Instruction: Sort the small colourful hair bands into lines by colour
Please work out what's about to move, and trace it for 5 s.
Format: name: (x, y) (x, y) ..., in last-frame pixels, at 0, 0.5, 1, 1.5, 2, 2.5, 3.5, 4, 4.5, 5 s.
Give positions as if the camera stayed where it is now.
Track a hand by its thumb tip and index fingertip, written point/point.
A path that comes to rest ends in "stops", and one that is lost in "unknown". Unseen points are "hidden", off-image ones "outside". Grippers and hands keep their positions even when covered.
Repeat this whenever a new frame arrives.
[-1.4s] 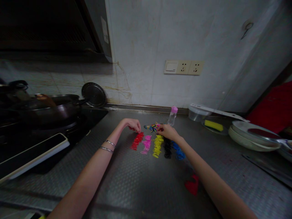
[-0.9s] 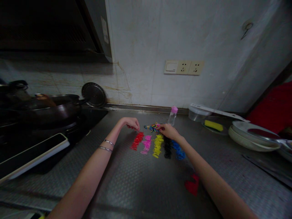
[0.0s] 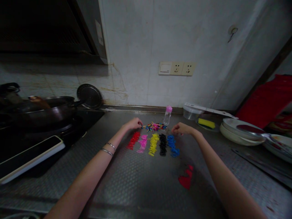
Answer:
blue hair band: (143, 127) (141, 127) (142, 126) (149, 124) (169, 132) (170, 136) hidden hidden hidden hidden
left hand: (141, 126)/(143, 126) (140, 126)/(141, 126) (140, 127)/(142, 126) (149, 123)/(149, 124) (169, 131)/(169, 132) (149, 120)/(148, 123) (132, 117)/(133, 119) (133, 117)/(133, 119) (134, 118)/(134, 119) (136, 119)/(136, 121)
right hand: (175, 133)/(172, 134) (173, 130)/(170, 131) (172, 130)/(170, 132) (174, 129)/(170, 130) (175, 128)/(172, 129) (170, 128)/(168, 128) (166, 128)/(162, 127) (170, 126)/(166, 126) (171, 128)/(168, 127) (170, 129)/(167, 129)

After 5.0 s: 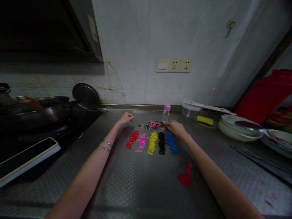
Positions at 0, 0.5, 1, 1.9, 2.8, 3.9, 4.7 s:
pink hair band: hidden (143, 125) (142, 126) (143, 132) (143, 135) hidden hidden
blue hair band: hidden hidden hidden hidden (145, 127) (151, 128) (170, 131)
left hand: (134, 118)/(134, 120) (135, 120)/(136, 122) (140, 127)/(141, 128) (141, 133)/(143, 134) (135, 122)/(137, 123) (132, 125)/(133, 126) (136, 126)/(137, 122)
right hand: (168, 127)/(166, 127) (170, 128)/(167, 128) (169, 128)/(167, 130) (162, 127)/(159, 127) (148, 130)/(147, 126) (154, 132)/(151, 130) (172, 131)/(170, 130)

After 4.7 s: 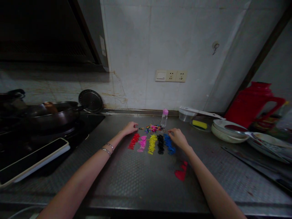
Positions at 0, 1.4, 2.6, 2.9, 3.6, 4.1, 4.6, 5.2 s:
black hair band: (140, 128) (159, 138) hidden hidden hidden hidden hidden hidden
red hair band: hidden hidden hidden hidden (158, 126) (157, 125) (157, 123) (136, 131)
left hand: (137, 129)/(138, 126) (157, 140)/(159, 139) (131, 134)/(132, 134) (130, 134)/(131, 134) (127, 133)/(129, 133) stops
right hand: (170, 133)/(168, 133) (170, 132)/(168, 131) (160, 129)/(158, 128) (159, 129)/(157, 128) (160, 127)/(158, 122) (159, 129)/(156, 127) (160, 127)/(156, 124) (139, 134)/(133, 129)

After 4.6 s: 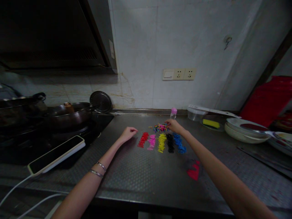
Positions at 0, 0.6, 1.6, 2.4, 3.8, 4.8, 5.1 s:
red hair band: (165, 122) (144, 130) (146, 133) hidden hidden hidden hidden
yellow hair band: (151, 127) (151, 127) (151, 127) (150, 127) (156, 126) (163, 135) hidden
left hand: (136, 132)/(138, 132) (136, 132)/(139, 132) (147, 127)/(148, 127) (148, 127)/(149, 128) (154, 126)/(156, 127) (148, 128)/(149, 126) (149, 127)/(150, 127)
right hand: (168, 126)/(164, 123) (148, 133)/(142, 128) (183, 139)/(178, 137) (184, 138)/(179, 137) (169, 128)/(167, 127) (182, 134)/(177, 130) (182, 135)/(177, 131)

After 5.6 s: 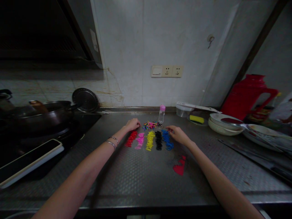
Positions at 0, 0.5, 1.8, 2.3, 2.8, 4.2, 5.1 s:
blue hair band: hidden (145, 128) (143, 128) (144, 126) (157, 125) (165, 131) hidden
blue hair band: hidden hidden hidden hidden hidden (142, 126) (164, 130)
left hand: (139, 126)/(140, 126) (138, 127)/(140, 128) (132, 129)/(134, 128) (131, 128)/(133, 129) (130, 129)/(133, 128) (140, 128)/(142, 128) (162, 130)/(163, 130)
right hand: (170, 132)/(165, 128) (170, 132)/(165, 129) (145, 129)/(143, 127) (147, 128)/(144, 125) (160, 127)/(156, 123) (169, 131)/(165, 128) (173, 131)/(169, 128)

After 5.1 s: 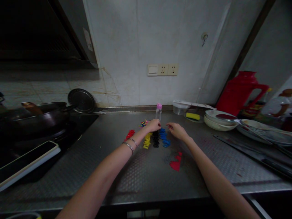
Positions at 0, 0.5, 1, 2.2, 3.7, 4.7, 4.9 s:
pink hair band: hidden hidden (156, 124) (139, 129) (140, 132) hidden hidden
yellow hair band: hidden hidden hidden hidden (139, 126) (140, 133) (144, 134)
left hand: (160, 128)/(161, 128) (131, 118)/(132, 120) (129, 120)/(130, 122) (129, 120)/(130, 123) (138, 126)/(140, 126) (138, 133)/(139, 134) (141, 135)/(143, 136)
right hand: (170, 128)/(166, 126) (169, 129)/(166, 126) (159, 127)/(155, 126) (142, 131)/(137, 130) (161, 126)/(157, 125) (154, 125)/(151, 123) (154, 125)/(151, 123)

